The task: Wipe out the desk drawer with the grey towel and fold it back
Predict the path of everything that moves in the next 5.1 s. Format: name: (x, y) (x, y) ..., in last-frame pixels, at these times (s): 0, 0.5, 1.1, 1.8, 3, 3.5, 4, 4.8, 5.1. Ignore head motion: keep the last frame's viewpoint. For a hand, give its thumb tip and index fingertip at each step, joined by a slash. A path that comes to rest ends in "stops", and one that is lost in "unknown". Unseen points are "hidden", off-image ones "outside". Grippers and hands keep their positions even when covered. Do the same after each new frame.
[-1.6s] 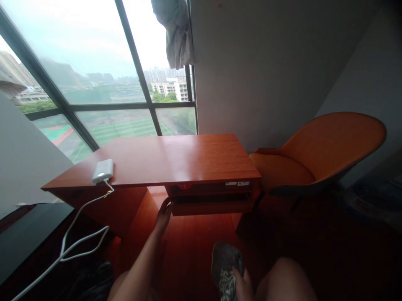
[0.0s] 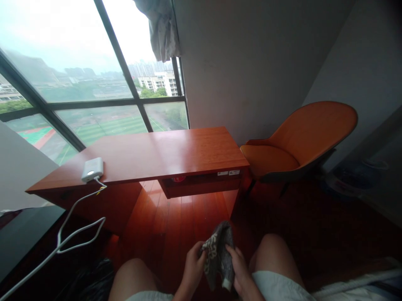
grey patterned towel: (218, 253) (216, 250) (214, 246) (214, 237) (209, 208) (210, 205) (212, 217) (210, 214) (209, 214)
left hand: (207, 250)/(211, 247) (216, 263)/(222, 250) (206, 247)/(209, 243) (218, 253)/(212, 228) (172, 196)/(174, 193) (174, 196)/(175, 193) (175, 218)/(170, 223) (175, 212)/(173, 209) (172, 205)/(172, 203)

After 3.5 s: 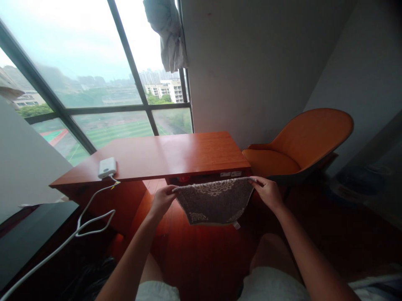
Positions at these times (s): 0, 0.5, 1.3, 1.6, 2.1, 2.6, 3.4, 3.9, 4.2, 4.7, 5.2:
grey patterned towel: (214, 201) (215, 212) (213, 209) (212, 209) (213, 205) (217, 214) (215, 209) (203, 208) (199, 206) (212, 187) (206, 148)
left hand: (181, 192)/(182, 190) (181, 212)/(176, 217) (181, 207)/(179, 204) (179, 200)/(178, 199) (181, 195)/(180, 195) (215, 191)/(216, 189) (212, 192)/(214, 189) (203, 187)/(205, 183) (191, 183)/(194, 179) (190, 167)/(191, 163) (189, 108)/(187, 109)
right hand: (250, 181)/(247, 179) (248, 187)/(243, 187) (252, 190)/(248, 192) (251, 190)/(248, 192) (251, 187)/(251, 187) (221, 188)/(222, 189) (229, 192)/(223, 186) (224, 200)/(220, 191) (222, 192)/(222, 192) (231, 165)/(227, 155) (219, 113)/(217, 107)

